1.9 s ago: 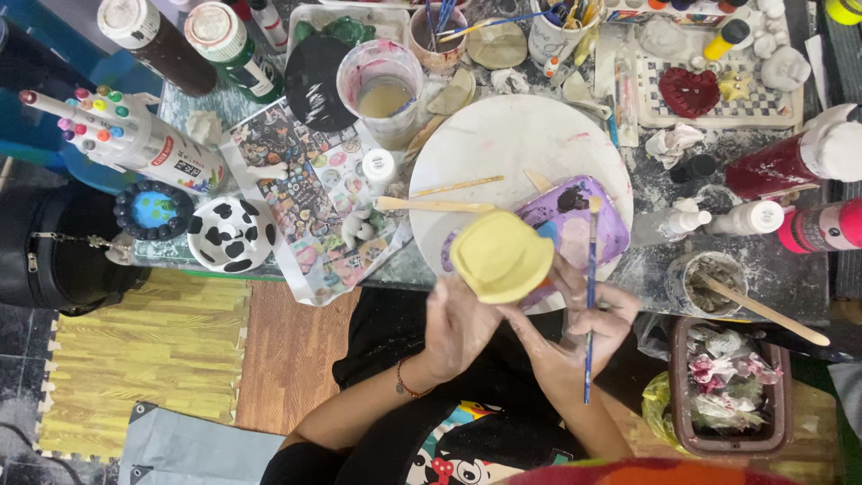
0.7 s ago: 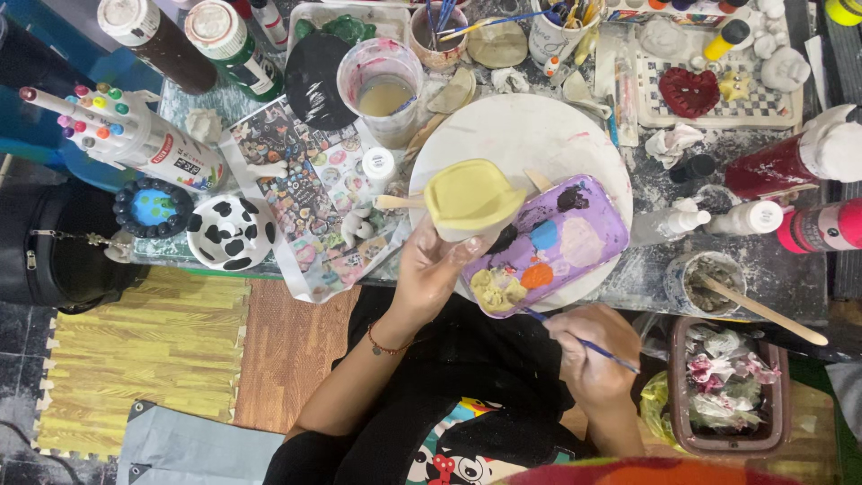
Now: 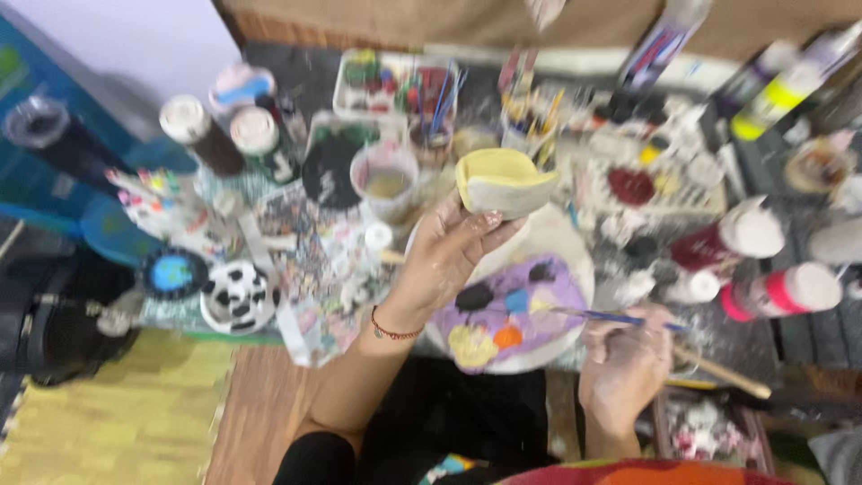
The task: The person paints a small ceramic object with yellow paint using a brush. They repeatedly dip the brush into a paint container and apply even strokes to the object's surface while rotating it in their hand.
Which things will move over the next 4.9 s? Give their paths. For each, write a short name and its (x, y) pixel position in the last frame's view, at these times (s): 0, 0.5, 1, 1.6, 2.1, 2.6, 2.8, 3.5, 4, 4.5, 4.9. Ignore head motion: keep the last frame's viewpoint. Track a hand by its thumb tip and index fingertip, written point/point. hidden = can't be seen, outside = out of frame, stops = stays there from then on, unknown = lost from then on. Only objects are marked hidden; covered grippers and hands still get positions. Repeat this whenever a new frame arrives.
small yellow ceramic dish: (504, 185) (551, 172) (565, 137) (564, 83) (579, 53) (579, 46) (584, 48) (582, 46) (597, 55) (589, 53) (578, 49)
blue-handled paintbrush: (609, 317) (674, 277) (707, 256) (802, 209) (834, 196) (834, 174) (795, 153) (838, 164) (827, 192) (823, 145) (800, 169)
left hand: (489, 216)/(502, 180) (491, 203)/(513, 184) (510, 173)/(552, 127) (501, 122)/(551, 74) (503, 90)/(564, 37) (498, 86)/(562, 37) (507, 92)/(565, 36) (510, 95)/(566, 33) (523, 102)/(582, 36) (496, 96)/(569, 40) (485, 90)/(554, 43)
right hand: (655, 318)/(630, 318) (699, 290)/(693, 276) (734, 263)/(729, 247) (830, 211)/(828, 204) outside outside (847, 177)/(836, 166) outside outside outside outside

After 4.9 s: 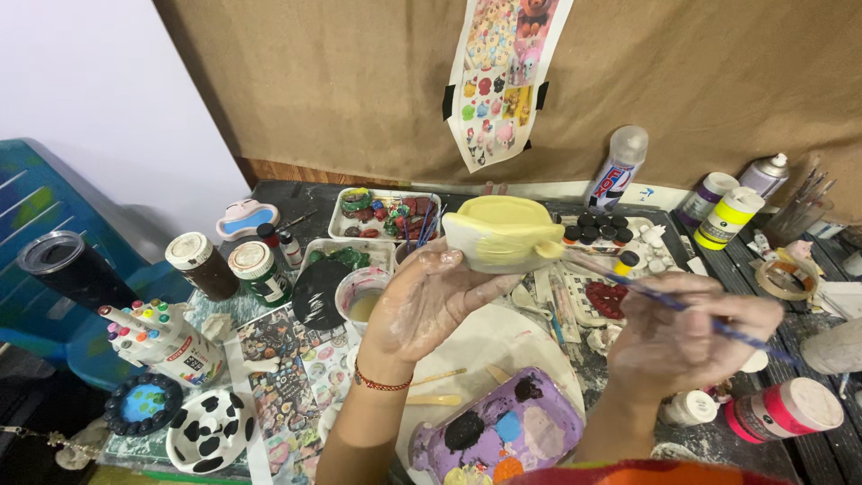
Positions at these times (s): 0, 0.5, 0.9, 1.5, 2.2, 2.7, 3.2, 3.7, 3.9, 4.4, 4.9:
small yellow ceramic dish: (502, 233) (500, 235) (502, 238) (493, 233) (503, 233) (502, 222) (495, 220) (485, 219) (490, 220) (483, 218) (467, 216)
blue-handled paintbrush: (663, 299) (674, 301) (668, 299) (690, 282) (650, 307) (606, 311) (623, 317) (668, 290) (619, 321) (629, 313) (625, 320)
left hand: (450, 256)/(489, 230) (444, 256)/(487, 231) (442, 258)/(465, 250) (438, 255)/(482, 230) (444, 249)/(463, 253) (483, 258)/(503, 218) (486, 265)/(491, 209) (485, 272)/(475, 204) (499, 272)/(486, 206) (496, 272)/(468, 207) (494, 284)/(443, 212)
right hand: (708, 305)/(712, 305) (697, 308)/(709, 295) (695, 304)/(704, 299) (706, 294)/(720, 284) (674, 314)/(689, 292) (615, 315)/(619, 302) (635, 328)/(631, 310) (689, 294)/(693, 297) (632, 326)/(642, 310) (649, 320)/(663, 303) (616, 313)/(639, 298)

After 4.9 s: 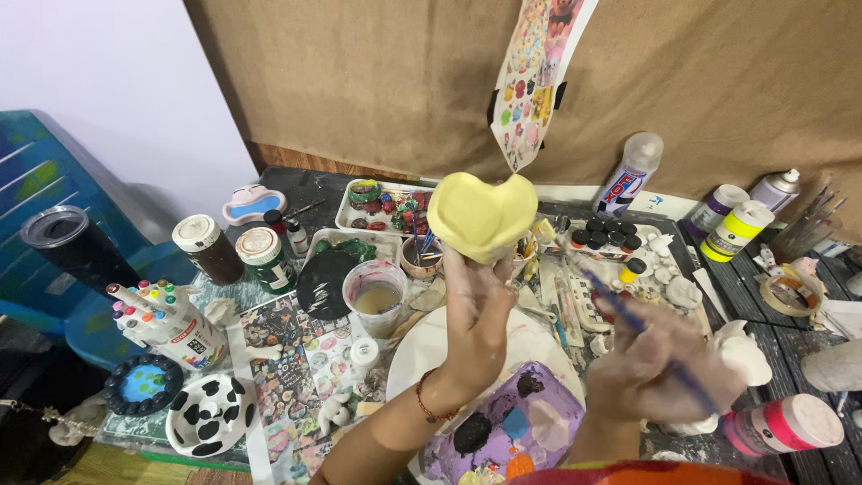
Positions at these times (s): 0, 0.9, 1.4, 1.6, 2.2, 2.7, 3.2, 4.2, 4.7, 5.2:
small yellow ceramic dish: (482, 216) (479, 217) (511, 224) (523, 230) (520, 225) (513, 219) (509, 217) (489, 214) stops
blue-handled paintbrush: (638, 327) (646, 341) (661, 317) (643, 314) (695, 308) (684, 304) (674, 314) (658, 291) (633, 288) (625, 293)
left hand: (507, 285)/(458, 210) (510, 291)/(464, 215) (502, 278)/(504, 218) (498, 280)/(518, 224) (490, 264)/(515, 223) (488, 255)/(510, 213) (489, 259)/(507, 208) (493, 265)/(487, 205) (503, 266)/(482, 202) (507, 263)/(465, 199)
right hand: (629, 320)/(653, 306) (663, 350)/(678, 343) (685, 325)/(690, 313) (652, 333)/(673, 311) (693, 309)/(715, 306) (685, 315)/(705, 306) (664, 316)/(682, 301) (658, 303)/(665, 291) (644, 300)/(661, 292) (633, 298)/(658, 292)

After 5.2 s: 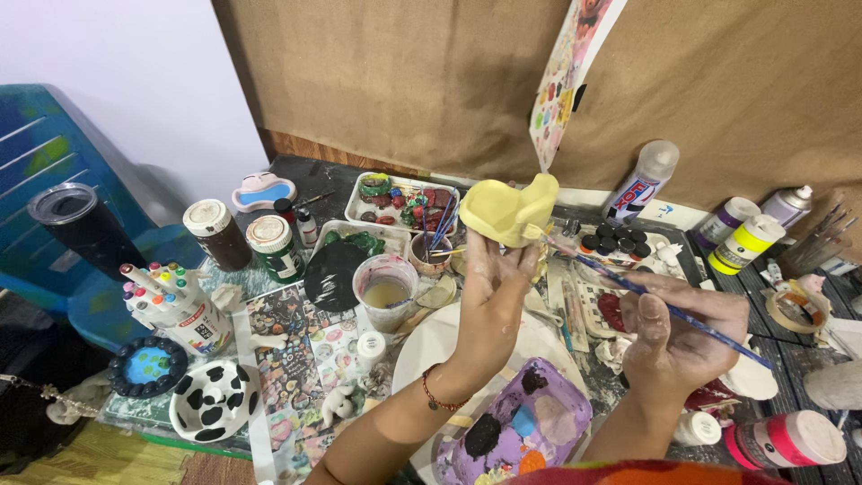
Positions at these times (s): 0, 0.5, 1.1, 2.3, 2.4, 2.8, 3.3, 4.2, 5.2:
small yellow ceramic dish: (508, 212) (512, 213) (492, 207) (503, 204) (510, 209) (516, 213) (524, 213) (524, 213) (537, 224)
blue-handled paintbrush: (648, 296) (656, 284) (649, 333) (648, 340) (643, 333) (662, 319) (642, 325) (682, 347) (671, 365)
left hand: (531, 260)/(490, 192) (534, 270)/(498, 198) (526, 285)/(462, 202) (511, 270)/(479, 196) (523, 275)/(499, 198) (528, 280)/(519, 215) (540, 281)/(529, 215) (526, 277)/(522, 209) (525, 277)/(541, 225)
right hand: (658, 302)/(681, 298) (670, 288)/(676, 290) (669, 331)/(677, 322) (659, 355)/(664, 348) (658, 351)/(673, 340) (677, 329)/(695, 324) (646, 340)/(670, 330) (684, 345)/(699, 340) (678, 369)/(683, 361)

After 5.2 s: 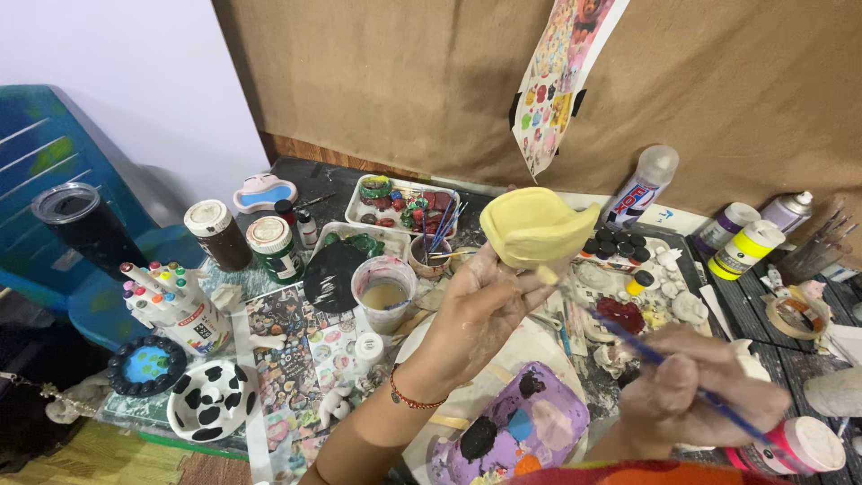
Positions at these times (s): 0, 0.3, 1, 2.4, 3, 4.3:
small yellow ceramic dish: (536, 226) (534, 230) (530, 229) (517, 226) (507, 218) (496, 209)
blue-handled paintbrush: (669, 368) (679, 352) (681, 370) (670, 323) (684, 307) (632, 339)
left hand: (524, 279)/(541, 228) (509, 285)/(531, 222) (449, 232)/(536, 220) (441, 231)/(522, 212) (439, 228)/(513, 200) (461, 246)/(499, 204)
right hand: (676, 371)/(681, 364) (678, 352)/(665, 342) (684, 363)/(694, 359) (659, 329)/(687, 333) (681, 319)/(711, 311) (612, 327)/(622, 323)

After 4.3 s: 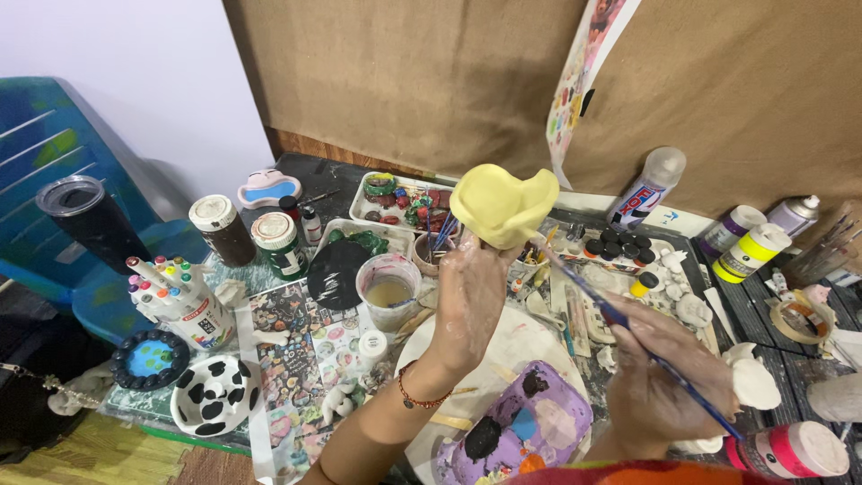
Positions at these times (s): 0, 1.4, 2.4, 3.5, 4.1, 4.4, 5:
small yellow ceramic dish: (502, 206) (547, 238) (542, 235) (556, 245) (558, 244) (536, 237) (476, 305)
blue-handled paintbrush: (638, 339) (712, 322) (721, 357) (685, 348) (712, 339) (741, 332) (654, 451)
left hand: (467, 243)/(505, 201) (464, 224)/(551, 220) (459, 213)/(546, 221) (464, 213)/(551, 236) (466, 212)/(563, 234) (454, 211)/(542, 219) (426, 306)/(480, 292)
right hand: (619, 327)/(629, 323) (722, 328)/(752, 325) (739, 364)/(758, 359) (705, 356)/(725, 346) (726, 346)/(752, 344) (771, 334)/(777, 339) (648, 436)/(639, 449)

